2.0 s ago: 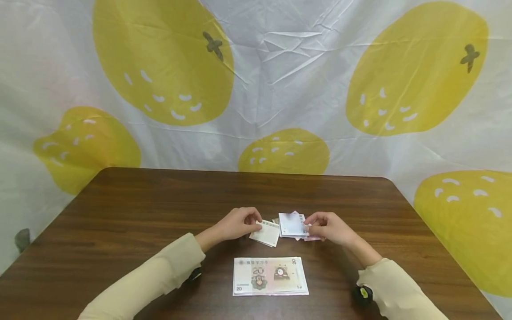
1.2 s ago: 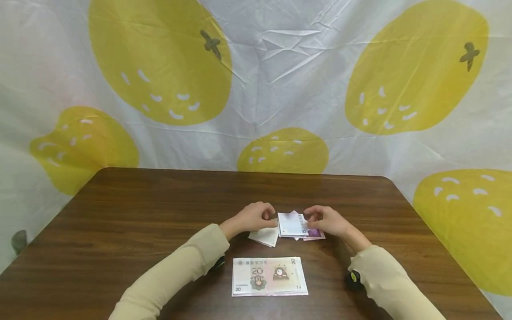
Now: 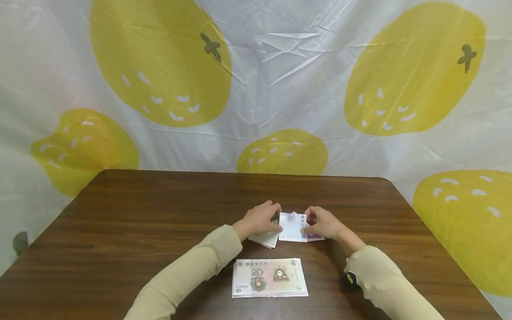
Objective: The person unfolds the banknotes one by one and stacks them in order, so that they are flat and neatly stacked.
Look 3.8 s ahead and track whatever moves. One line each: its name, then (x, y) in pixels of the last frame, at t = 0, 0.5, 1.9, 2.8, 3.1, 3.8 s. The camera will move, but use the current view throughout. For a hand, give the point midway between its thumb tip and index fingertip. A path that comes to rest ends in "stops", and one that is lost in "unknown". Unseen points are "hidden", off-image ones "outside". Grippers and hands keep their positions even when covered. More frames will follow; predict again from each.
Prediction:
blue 10 play banknote: (293, 226) (288, 216) (283, 231) (274, 243) (275, 247) (271, 259)
left hand: (283, 218) (277, 208) (278, 211) (272, 220) (269, 226) (259, 238)
right hand: (305, 222) (302, 217) (295, 224) (296, 229) (299, 231) (297, 239)

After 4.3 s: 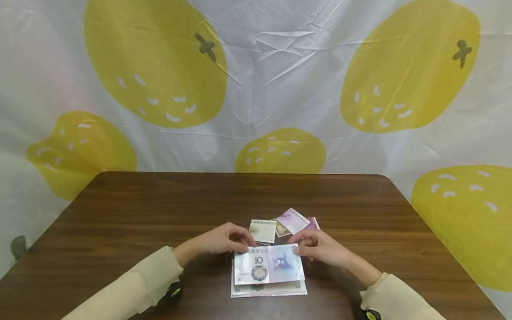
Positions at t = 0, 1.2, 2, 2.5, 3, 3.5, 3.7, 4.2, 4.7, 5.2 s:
blue 10 play banknote: (269, 265) (268, 275) stops
left hand: (256, 244) (252, 254) (256, 239) (262, 218) (267, 212) (275, 212) (278, 212) (283, 217) (284, 220) (285, 221)
right hand: (293, 243) (291, 253) (293, 243) (303, 226) (310, 219) (312, 217) (311, 217) (306, 219) (304, 222) (303, 222)

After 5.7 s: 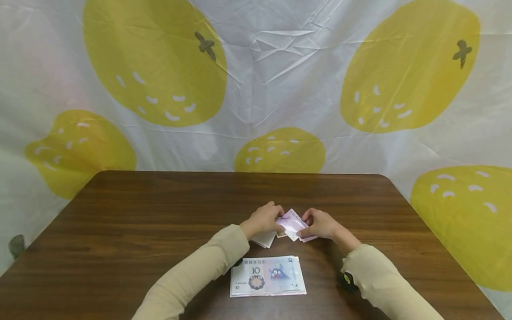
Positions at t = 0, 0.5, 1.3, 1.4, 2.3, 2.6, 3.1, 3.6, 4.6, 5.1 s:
light purple 5 play banknote: (292, 224) (293, 224) (287, 219) (287, 221) (284, 231) (280, 233) (279, 238) (273, 241) (270, 265) (267, 273)
left hand: (285, 220) (284, 217) (278, 213) (278, 212) (278, 213) (276, 213) (272, 218) (265, 225) (257, 249) (253, 256)
right hand: (302, 224) (301, 222) (299, 219) (297, 220) (292, 223) (292, 222) (295, 224) (299, 228) (290, 245) (287, 253)

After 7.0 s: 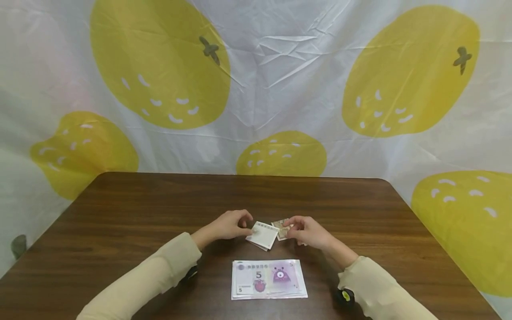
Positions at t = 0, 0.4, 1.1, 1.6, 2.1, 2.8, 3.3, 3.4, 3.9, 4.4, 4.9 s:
pale green 1 play banknote: (262, 236) (264, 236) (265, 236) (265, 235) (269, 227) (272, 231) (274, 235) (274, 236) (270, 237) (267, 245) (269, 256)
left hand: (255, 223) (257, 223) (257, 225) (258, 226) (260, 222) (265, 219) (269, 219) (269, 220) (267, 219) (262, 225) (262, 236)

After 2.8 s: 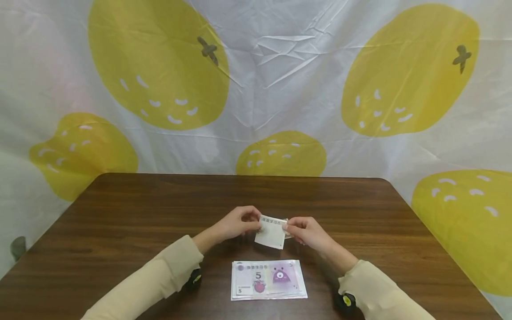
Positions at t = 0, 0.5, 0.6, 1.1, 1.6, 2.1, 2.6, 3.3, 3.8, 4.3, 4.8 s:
pale green 1 play banknote: (271, 232) (273, 235) (273, 237) (270, 238) (266, 245) (268, 256) (269, 269) (269, 276) stops
left hand: (265, 219) (269, 219) (268, 220) (267, 219) (262, 225) (262, 236) (262, 248) (260, 255) (260, 256) (261, 252) (267, 234)
right hand: (286, 225) (285, 226) (285, 227) (288, 227) (291, 229) (292, 235) (291, 246) (291, 254) (290, 257) (291, 256) (299, 238)

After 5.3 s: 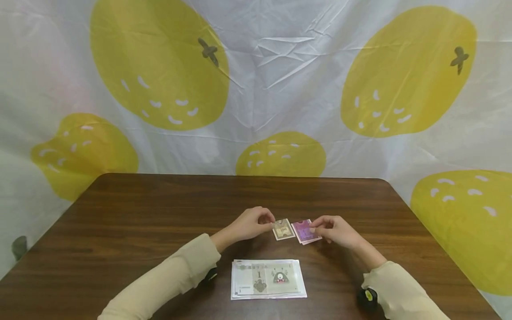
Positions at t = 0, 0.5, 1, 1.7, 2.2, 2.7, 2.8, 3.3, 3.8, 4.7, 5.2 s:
small magenta banknote: (305, 231) (305, 231) (305, 231) (305, 232) (305, 232) (305, 233) (305, 233) (304, 229) (299, 227) (293, 242) (292, 244)
left hand: (276, 221) (286, 217) (291, 215) (295, 224) (295, 227) (295, 224) (295, 224) (295, 221) (291, 214) (286, 225) (282, 227)
right hand: (312, 226) (318, 221) (317, 222) (315, 228) (314, 228) (315, 229) (315, 230) (314, 229) (309, 224) (302, 232) (301, 230)

